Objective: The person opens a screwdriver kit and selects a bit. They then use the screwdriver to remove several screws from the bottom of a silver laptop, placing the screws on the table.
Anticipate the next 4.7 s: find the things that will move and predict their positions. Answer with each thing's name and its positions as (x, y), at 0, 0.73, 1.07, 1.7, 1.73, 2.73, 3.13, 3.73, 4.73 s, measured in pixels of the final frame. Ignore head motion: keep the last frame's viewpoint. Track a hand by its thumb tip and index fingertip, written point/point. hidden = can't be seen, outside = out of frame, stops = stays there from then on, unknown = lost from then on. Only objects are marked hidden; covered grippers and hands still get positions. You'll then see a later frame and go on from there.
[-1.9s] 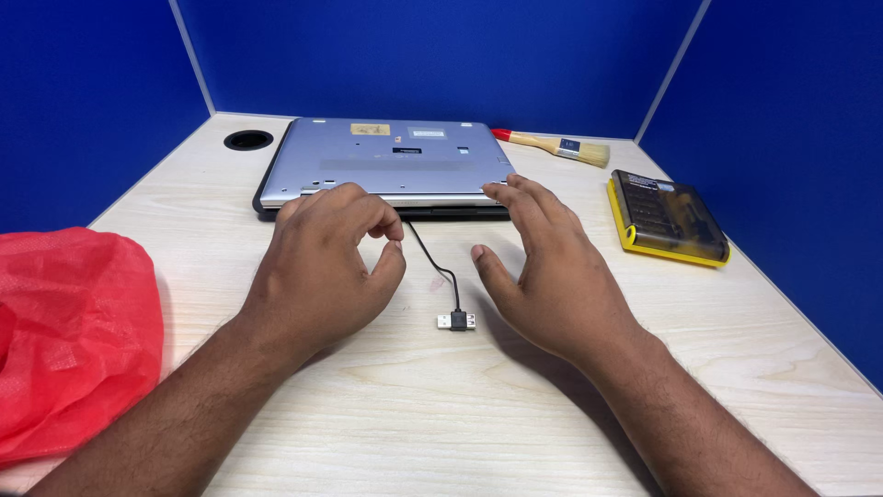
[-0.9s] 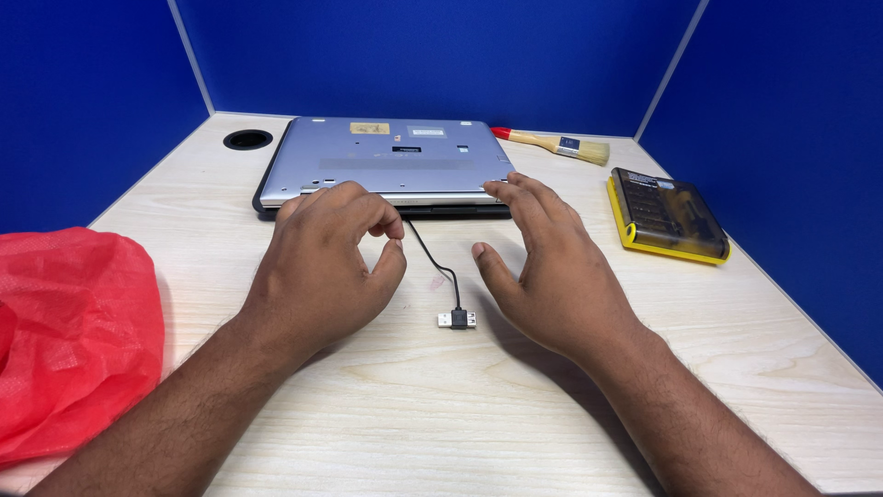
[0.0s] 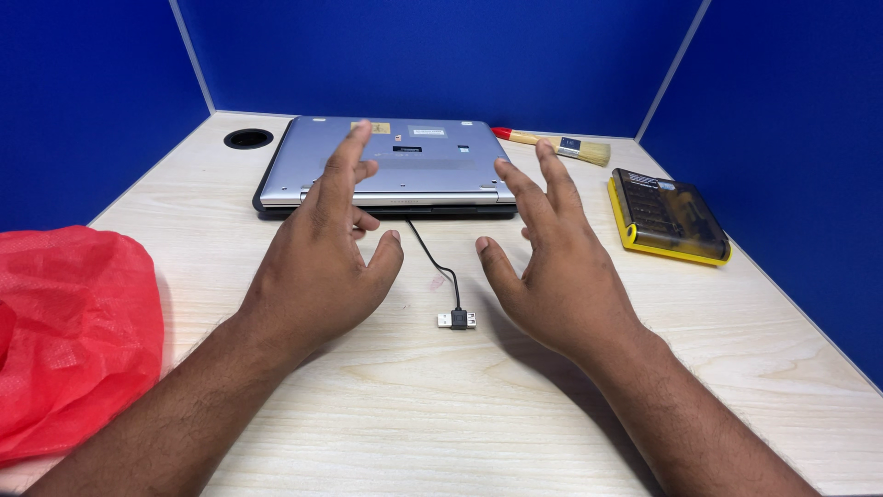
yellow screwdriver kit case with smoky lid: (668, 215) (668, 215) (651, 211) (638, 231) (635, 236) (576, 264) (534, 281) (508, 294) (505, 298)
black USB cable with plug: (450, 276) (450, 276) (450, 276) (450, 276) (450, 276) (399, 236) (394, 227) stops
left hand: (395, 234)/(363, 131) (420, 235)/(397, 271) (422, 238)/(400, 269) (415, 239)/(398, 269) (415, 239)/(398, 270) (453, 313)/(421, 316) (426, 282)/(410, 276) (468, 365)/(447, 214) (474, 377)/(447, 217)
right hand: (484, 247)/(504, 164) (534, 224)/(550, 231) (619, 203)/(699, 185) (629, 260)/(694, 209) (633, 265)/(694, 209) (636, 226)/(648, 227) (558, 264)/(567, 225) (518, 252)/(502, 212) (513, 381)/(562, 274)

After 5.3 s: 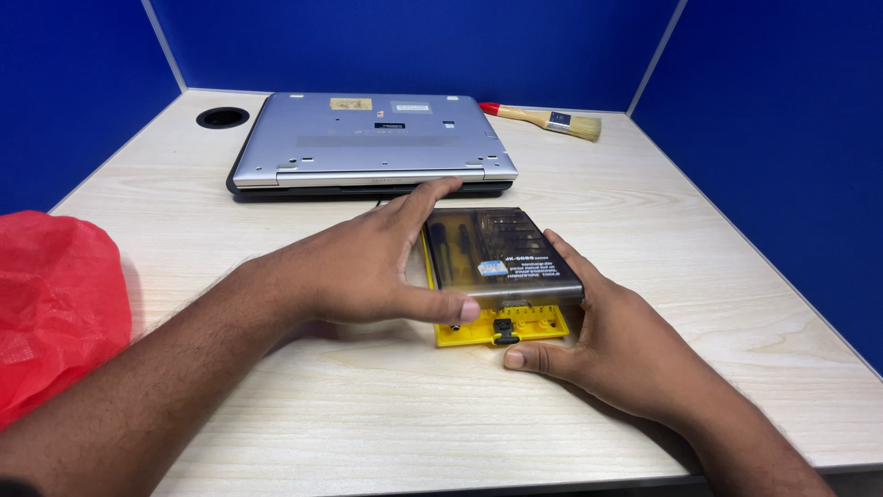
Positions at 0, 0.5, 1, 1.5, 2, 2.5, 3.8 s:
yellow screwdriver kit case with smoky lid: (498, 273) (491, 230) stops
left hand: (480, 318)/(443, 180) (423, 140)/(424, 166) (429, 194)/(419, 197) (420, 205)/(409, 191) (414, 201)/(411, 189) (418, 202)/(401, 164) (423, 225)/(412, 203)
right hand: (509, 361)/(559, 243) (539, 184)/(520, 178) (547, 196)/(538, 190) (538, 224)/(512, 222) (530, 225)/(508, 222) (534, 223)/(507, 221) (537, 228)/(515, 226)

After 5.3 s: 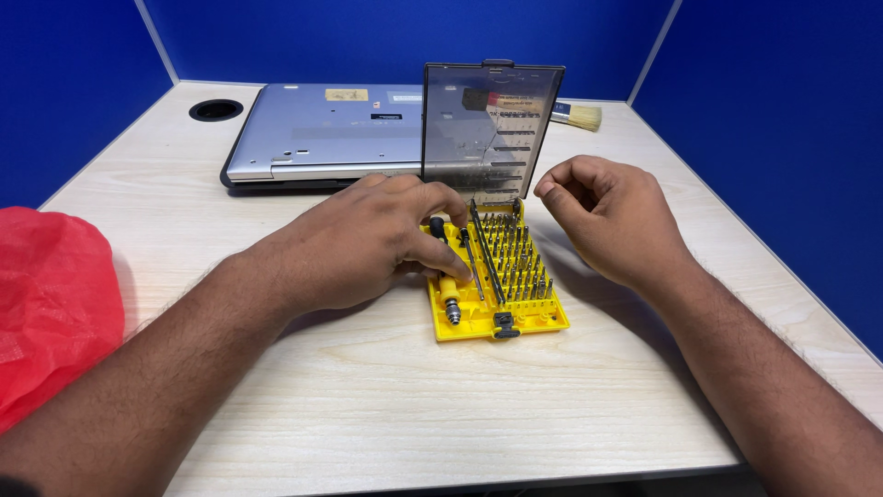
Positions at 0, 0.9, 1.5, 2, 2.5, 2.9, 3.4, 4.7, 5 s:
yellow and black screwdriver handle: (446, 273) (437, 184) (404, 219) (410, 222) (406, 218) (406, 216) (385, 273) (379, 318) (375, 328)
small metal screwdriver bit: hidden hidden hidden hidden hidden (498, 255) (464, 271) hidden hidden
left hand: (441, 284)/(468, 280) (431, 192)/(443, 184) (438, 232)/(428, 240) (442, 235)/(432, 238) (443, 233)/(432, 248) (483, 257)/(477, 259) (470, 294)/(455, 314) (480, 327)/(486, 358) (466, 330)/(480, 367)
right hand: (545, 191)/(545, 198) (528, 218)/(525, 223) (527, 247)/(525, 248) (514, 256)/(510, 261) (517, 235)/(514, 238) (518, 229)/(506, 235) (494, 299)/(480, 282) (506, 320)/(492, 323) (501, 326)/(497, 322)

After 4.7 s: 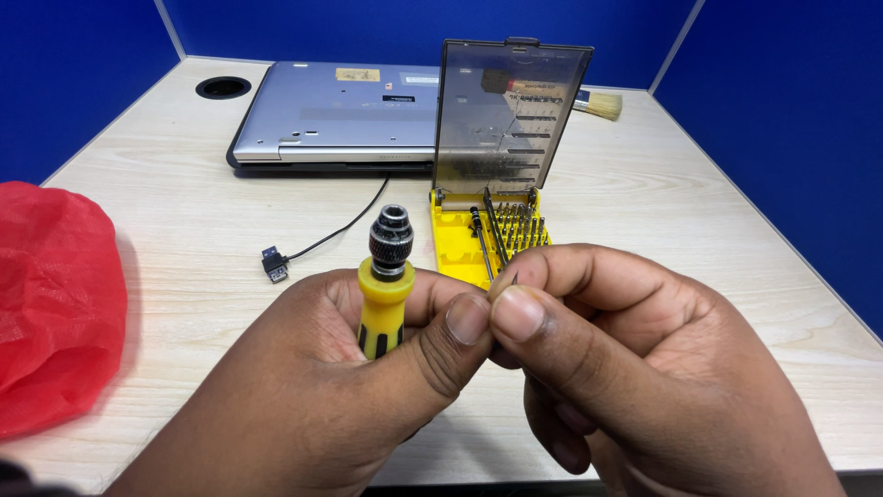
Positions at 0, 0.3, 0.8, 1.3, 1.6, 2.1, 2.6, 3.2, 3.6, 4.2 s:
yellow and black screwdriver handle: (385, 301) (380, 311) (410, 273) (434, 326) (432, 326) (435, 323) (450, 261) (450, 266) (442, 270) (444, 274)
left hand: (493, 312)/(496, 346) (477, 316)/(489, 355) (452, 303)/(440, 313) (445, 353)/(447, 326) (445, 351)/(447, 322) (442, 345)/(450, 317) (456, 291)/(447, 258) (434, 297)/(441, 262) (428, 299)/(429, 262) (438, 301)/(440, 266)
right hand: (519, 306)/(503, 309) (513, 313)/(508, 309) (559, 229)/(560, 235) (528, 239)/(540, 221) (537, 241)/(543, 229) (524, 241)/(535, 236) (560, 247)/(549, 247) (559, 254)/(550, 256) (563, 250)/(553, 248) (560, 250)/(545, 236)

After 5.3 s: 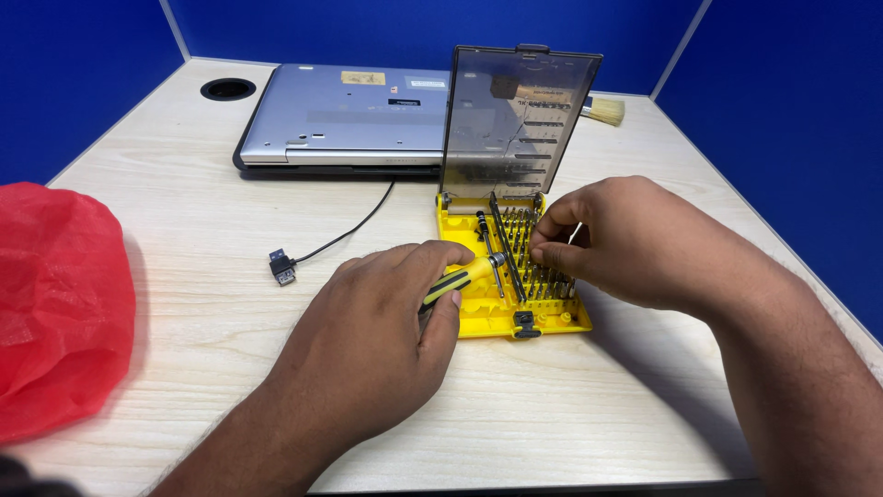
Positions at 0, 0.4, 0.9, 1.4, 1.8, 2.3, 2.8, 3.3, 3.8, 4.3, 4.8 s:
yellow and black screwdriver handle: (454, 280) (456, 278) (428, 263) (426, 257) (424, 257) (427, 263) (431, 269) (434, 273) (409, 238) (400, 243) (396, 224)
small metal screwdriver bit: hidden hidden (493, 273) (486, 250) (481, 250) (480, 253) (482, 254) (486, 253) (486, 243) (498, 243) (502, 241)
left hand: (452, 302)/(455, 263) (448, 303)/(454, 259) (480, 275)/(479, 286) (472, 265)/(488, 278) (469, 262)/(485, 279) (474, 273)/(485, 279) (470, 287)/(474, 297) (472, 286)/(474, 301) (445, 237)/(474, 270) (434, 246)/(491, 249) (425, 227)/(468, 261)
right hand: (542, 256)/(549, 252) (545, 245)/(554, 250) (514, 264)/(509, 270) (484, 264)/(469, 257) (484, 266)/(466, 256) (484, 269)/(473, 258) (485, 271)/(472, 262) (482, 277)/(470, 273) (499, 258)/(484, 262) (496, 265)/(494, 252) (500, 262)/(490, 238)

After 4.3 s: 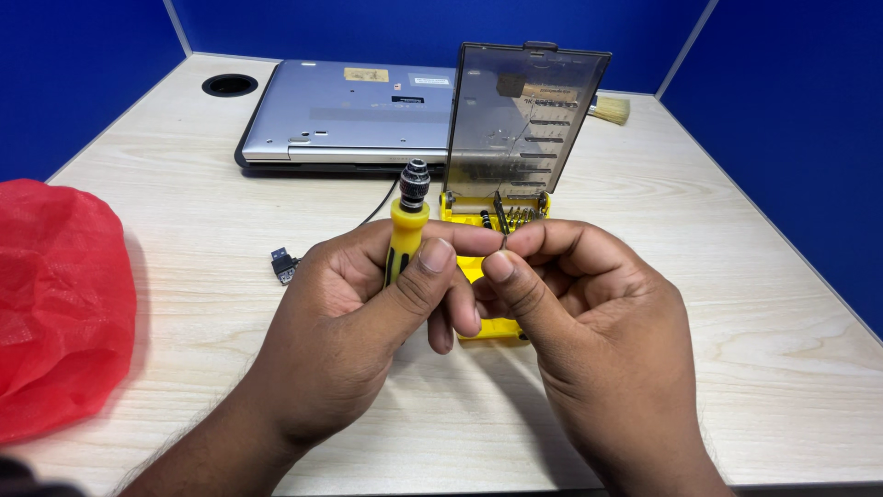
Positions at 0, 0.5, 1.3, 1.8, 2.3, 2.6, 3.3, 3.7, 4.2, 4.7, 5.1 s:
yellow screwdriver kit case with smoky lid: (506, 204) (506, 204) (506, 204) (506, 204) (511, 219) (547, 221) (682, 236) (741, 252) (757, 263) stops
yellow and black screwdriver handle: (404, 242) (401, 222) (445, 283) (424, 229) (421, 207) (460, 207) (612, 229) (691, 249) (717, 256) (564, 264) (454, 187)
small metal screwdriver bit: (504, 243) (508, 240) (529, 236) (456, 182) (437, 158) (479, 164) (635, 182) (724, 205) (748, 214) (590, 167) hidden
left hand: (439, 245)/(497, 249) (430, 226)/(473, 260) (475, 275)/(477, 297) (415, 238)/(426, 283) (406, 207)/(435, 249) (451, 207)/(468, 224) (618, 225)/(625, 280) (694, 257)/(708, 308) (718, 256)/(728, 312) (572, 198)/(596, 246) (407, 171)/(434, 209)
right hand: (501, 266)/(499, 252) (506, 262)/(496, 237) (549, 218)/(523, 226) (563, 250)/(563, 247) (467, 353)/(578, 241) (480, 345)/(595, 232) (616, 349)/(736, 251) (692, 367)/(814, 266) (692, 367)/(843, 257) (569, 321)/(598, 179) (434, 204)/(420, 155)

